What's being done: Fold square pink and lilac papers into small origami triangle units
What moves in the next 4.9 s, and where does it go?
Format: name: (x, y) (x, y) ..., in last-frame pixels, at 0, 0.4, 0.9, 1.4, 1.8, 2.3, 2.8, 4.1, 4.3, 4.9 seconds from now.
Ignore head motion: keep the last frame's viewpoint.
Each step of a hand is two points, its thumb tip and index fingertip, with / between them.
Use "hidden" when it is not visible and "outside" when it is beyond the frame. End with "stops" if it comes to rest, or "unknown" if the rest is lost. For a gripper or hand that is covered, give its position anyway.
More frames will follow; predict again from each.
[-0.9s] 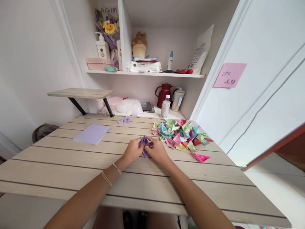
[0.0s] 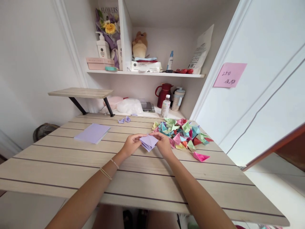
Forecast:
folded lilac origami paper: (149, 142) (147, 141) (145, 139) (141, 146) (139, 146) (146, 140) (146, 141) (151, 142) stops
left hand: (144, 142)/(148, 137) (145, 142)/(147, 134) (141, 138)/(146, 134) (145, 144)/(146, 137) (143, 141)/(144, 139) (141, 134)/(144, 136) (140, 133)/(144, 134) (144, 139)/(145, 134) stops
right hand: (151, 140)/(150, 135) (151, 142)/(150, 132) (155, 137)/(150, 131) (149, 139)/(147, 139) (147, 141)/(145, 140) (153, 136)/(153, 135) (150, 139)/(149, 139) (150, 140)/(149, 135) stops

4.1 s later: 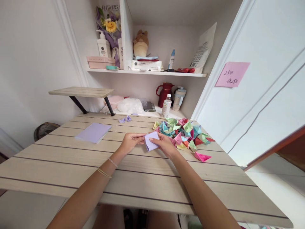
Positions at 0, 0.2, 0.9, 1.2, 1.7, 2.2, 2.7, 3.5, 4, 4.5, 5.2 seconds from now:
folded lilac origami paper: (152, 141) (152, 142) (151, 143) (150, 142) (148, 136) (150, 134) (148, 132) (151, 146) (151, 145) (144, 132) (149, 142)
left hand: (145, 138)/(146, 134) (146, 139)/(146, 135) (146, 139)/(146, 137) (147, 142)/(145, 145) (145, 138)/(143, 140) (146, 136)/(145, 138) (144, 136)/(143, 137) (148, 144)/(147, 146) (147, 141)/(146, 144) (141, 134)/(137, 133) (144, 144)/(145, 138)
right hand: (151, 140)/(150, 135) (151, 140)/(150, 135) (151, 142)/(151, 133) (151, 142)/(153, 132) (155, 135)/(156, 132) (154, 134)/(152, 140) (153, 135)/(152, 138) (154, 136)/(156, 142) (155, 135)/(157, 142) (150, 139)/(151, 129) (156, 140)/(151, 140)

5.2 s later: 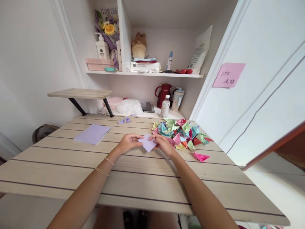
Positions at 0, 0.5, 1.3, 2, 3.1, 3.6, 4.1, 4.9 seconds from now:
left hand: (143, 145)/(144, 138) (140, 136)/(141, 136) (142, 137)/(142, 139) (144, 142)/(144, 139) (146, 143)/(147, 138) (146, 144)/(148, 139) (148, 147)/(148, 146) (145, 144)/(145, 142)
right hand: (154, 140)/(150, 140) (151, 143)/(149, 136) (149, 148)/(146, 140) (148, 145)/(147, 141) (149, 142)/(150, 141) (149, 143)/(151, 141) (148, 144)/(149, 139) (149, 141)/(148, 140)

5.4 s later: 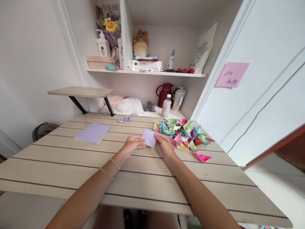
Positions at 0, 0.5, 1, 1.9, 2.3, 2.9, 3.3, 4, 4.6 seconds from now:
left hand: (146, 142)/(146, 140) (145, 141)/(145, 138) (141, 138)/(140, 136) (145, 138)/(146, 137) (143, 135)/(144, 132) (144, 140)/(143, 137) (144, 142)/(142, 137) (144, 139)/(144, 134) (145, 141)/(144, 139)
right hand: (156, 135)/(153, 136) (156, 135)/(155, 135) (159, 133)/(157, 136) (149, 140)/(149, 134) (154, 142)/(150, 139) (154, 143)/(151, 139) (155, 141)/(153, 137) (156, 138)/(156, 137) (153, 140)/(152, 140)

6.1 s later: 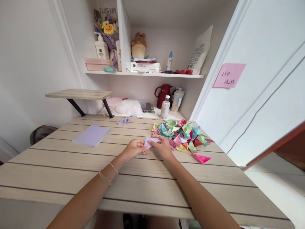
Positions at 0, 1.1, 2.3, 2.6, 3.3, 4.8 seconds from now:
left hand: (149, 148)/(147, 147) (145, 141)/(144, 141) (148, 144)/(147, 144) (150, 147)/(148, 147) (149, 151)/(148, 148) (143, 143)/(140, 141)
right hand: (149, 142)/(152, 137) (148, 146)/(149, 138) (150, 139)/(148, 141) (150, 139)/(149, 141) (154, 138)/(151, 139) (148, 143)/(144, 142)

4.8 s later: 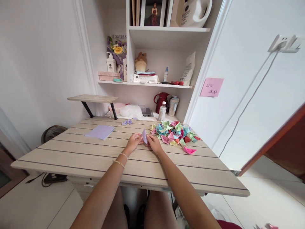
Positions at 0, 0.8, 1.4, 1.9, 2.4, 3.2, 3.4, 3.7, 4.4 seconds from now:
right hand: (147, 137)/(144, 137) (148, 140)/(146, 138) (147, 138)/(145, 136) (147, 139)/(146, 138) (149, 137)/(150, 134) (149, 138)/(148, 138) (150, 136)/(149, 138) (150, 137)/(148, 135) (149, 137)/(148, 138)

